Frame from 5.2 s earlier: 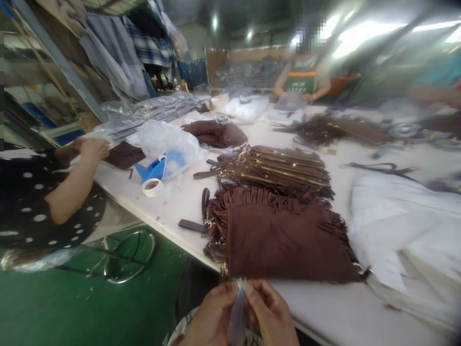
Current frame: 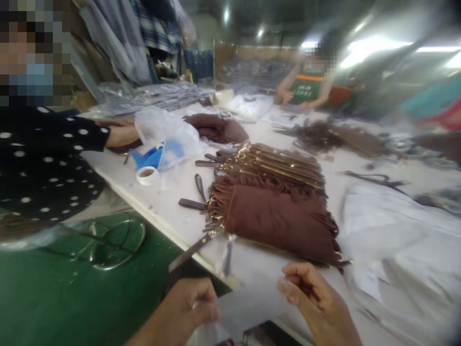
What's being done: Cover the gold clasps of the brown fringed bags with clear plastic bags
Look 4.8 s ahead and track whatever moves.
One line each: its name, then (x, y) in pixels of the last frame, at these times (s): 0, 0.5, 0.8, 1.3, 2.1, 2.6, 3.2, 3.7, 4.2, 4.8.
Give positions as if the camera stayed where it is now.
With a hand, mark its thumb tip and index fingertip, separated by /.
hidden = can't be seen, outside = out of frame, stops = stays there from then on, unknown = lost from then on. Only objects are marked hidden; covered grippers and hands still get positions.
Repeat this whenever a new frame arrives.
clear plastic sleeve: (245, 308) (179, 312) (171, 299) (145, 298) (152, 298) (153, 291) (151, 288) (160, 284) (168, 281) (170, 284)
left hand: (220, 310)/(213, 320) (174, 317)/(178, 308) (167, 298)/(162, 308) (142, 294)/(145, 305) (151, 293)/(157, 293) (151, 285)/(151, 293) (152, 284)/(153, 292) (157, 279)/(158, 287) (168, 274)/(170, 277) (172, 272)/(174, 277)
right hand: (284, 280)/(285, 276) (189, 283)/(195, 286) (186, 281)/(189, 282) (166, 269)/(168, 277) (170, 289)/(171, 296) (176, 261)/(186, 257) (172, 261)/(176, 270) (174, 264)/(179, 265) (181, 266)/(179, 268) (187, 254)/(186, 259)

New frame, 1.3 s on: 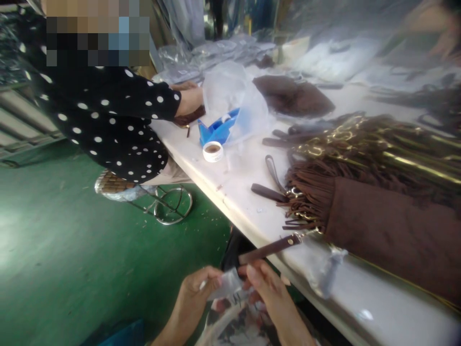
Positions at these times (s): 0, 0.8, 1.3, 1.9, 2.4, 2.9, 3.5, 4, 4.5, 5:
clear plastic sleeve: (227, 284) (229, 284) (229, 276) (229, 274) (237, 273) (247, 274) (252, 279) (257, 268) (262, 266) (287, 268)
brown wrist strap with gold clasp: (268, 250) (268, 250) (269, 249) (267, 252) (273, 253) (276, 252) (277, 254) (273, 253) (278, 254) (298, 262)
left hand: (222, 279)/(224, 288) (228, 278)/(231, 278) (224, 268)/(223, 275) (224, 267)/(224, 273) (232, 265)/(231, 272) (246, 266)/(245, 268) (252, 267)/(250, 269) (255, 258)/(251, 265) (263, 256)/(256, 260) (288, 250)/(279, 255)
right hand: (250, 265)/(244, 268) (247, 282)/(250, 290) (254, 255)/(257, 250) (255, 256)/(255, 265) (256, 260)/(254, 258) (264, 264)/(255, 262) (271, 253)/(263, 255) (309, 278)/(295, 261) (322, 242)/(309, 238) (317, 249)/(314, 245)

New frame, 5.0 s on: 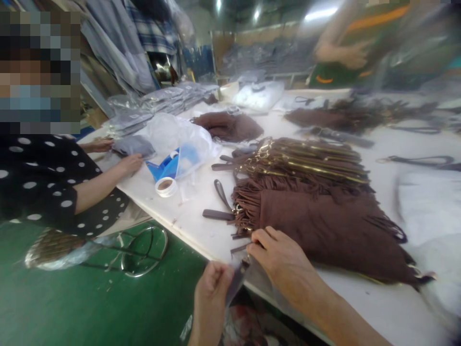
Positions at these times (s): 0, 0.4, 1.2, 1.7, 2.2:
clear plastic sleeve: (235, 285) (244, 281) (256, 264) (248, 288) (242, 292)
brown wrist strap with gold clasp: (238, 277) (245, 276) (256, 267) (249, 285) (242, 292)
left hand: (232, 268)/(231, 275) (244, 259)/(240, 268) (248, 245)/(250, 252) (248, 252)/(245, 251) (250, 260)/(248, 261)
right hand: (256, 257)/(252, 255) (254, 258)/(255, 257) (267, 248)/(251, 240) (266, 244)/(253, 238) (268, 253)/(257, 251)

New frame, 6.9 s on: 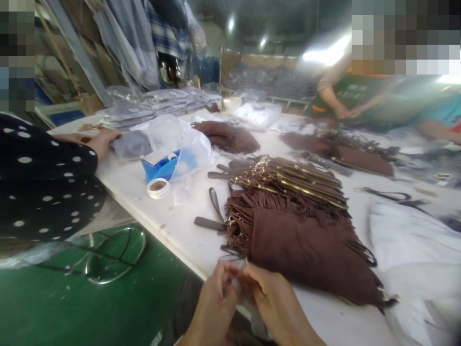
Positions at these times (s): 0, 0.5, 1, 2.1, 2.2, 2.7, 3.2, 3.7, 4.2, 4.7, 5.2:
clear plastic sleeve: (236, 285) (235, 287) (242, 284) (223, 305) (223, 304) (244, 287) (233, 314) (241, 309) (246, 310) (238, 321) (227, 337)
brown wrist strap with gold clasp: hidden hidden hidden (223, 305) (223, 304) (243, 296) (233, 314) (241, 309) (246, 310) (238, 321) (228, 333)
left hand: (241, 280)/(241, 276) (243, 282)/(241, 278) (242, 275)/(239, 274) (241, 279)/(242, 276) (240, 277)/(242, 275) (235, 276)/(239, 276) (240, 283)/(242, 289) (246, 283)/(250, 282) (247, 288)/(254, 287) (254, 290)/(255, 289) (232, 280)/(253, 307)
right hand: (252, 285)/(243, 292) (253, 287)/(243, 286) (255, 284)/(245, 269) (253, 291)/(244, 291) (254, 288)/(243, 287) (258, 293)/(243, 285) (264, 299)/(247, 287) (266, 298)/(249, 282) (269, 297)/(253, 281) (263, 294)/(250, 283) (259, 294)/(246, 280)

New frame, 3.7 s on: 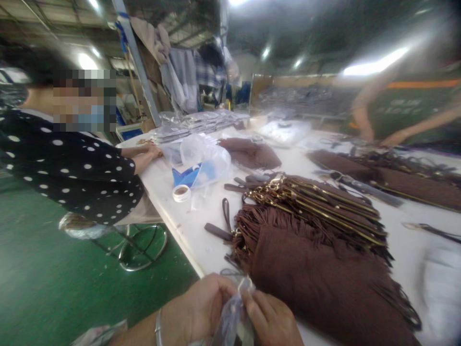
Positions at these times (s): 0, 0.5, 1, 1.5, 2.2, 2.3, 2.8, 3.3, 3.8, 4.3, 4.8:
clear plastic sleeve: (230, 317) (235, 319) (226, 329) (214, 340) (198, 339) (198, 339) (203, 342) (218, 344) (227, 338) (232, 334) (233, 339)
brown wrist strap with gold clasp: (230, 317) (235, 319) (226, 329) (215, 338) (206, 328) (204, 328) (206, 338) (219, 342) (228, 336) (233, 332) (234, 337)
left hand: (240, 294)/(245, 295) (240, 299)/(248, 301) (248, 306)/(248, 304) (228, 288)/(244, 322) (216, 341)/outside (216, 338)/(211, 345) (220, 318)/(220, 314) (238, 319)/(236, 302) (245, 292)/(246, 301) (251, 295)/(251, 303) (248, 294)/(253, 311)
right hand: (255, 313)/(243, 294) (258, 312)/(246, 294) (255, 311)/(245, 296) (251, 309)/(241, 292) (258, 297)/(246, 280) (258, 297)/(246, 280) (258, 298)/(247, 281) (257, 301)/(247, 291) (257, 300)/(250, 293) stops

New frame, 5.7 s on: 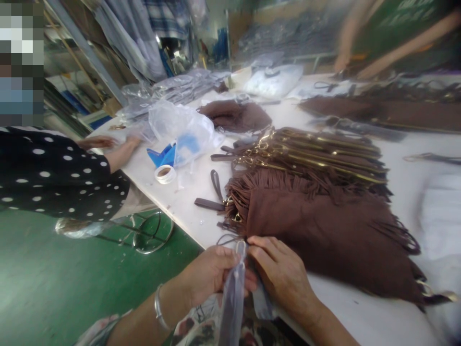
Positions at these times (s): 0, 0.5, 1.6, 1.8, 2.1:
clear plastic sleeve: (233, 298) (235, 303) (200, 302) (197, 299) (198, 292)
brown wrist strap with gold clasp: (233, 296) (235, 301) (201, 299) (199, 296) (200, 290)
left hand: (246, 258)/(252, 268) (249, 259)/(248, 271) (232, 258)/(233, 257) (228, 257)/(232, 257) (229, 254)/(233, 255)
right hand: (254, 260)/(248, 255) (253, 260)/(249, 257) (251, 258)/(239, 244) (245, 254)/(235, 247) (243, 251)/(236, 247)

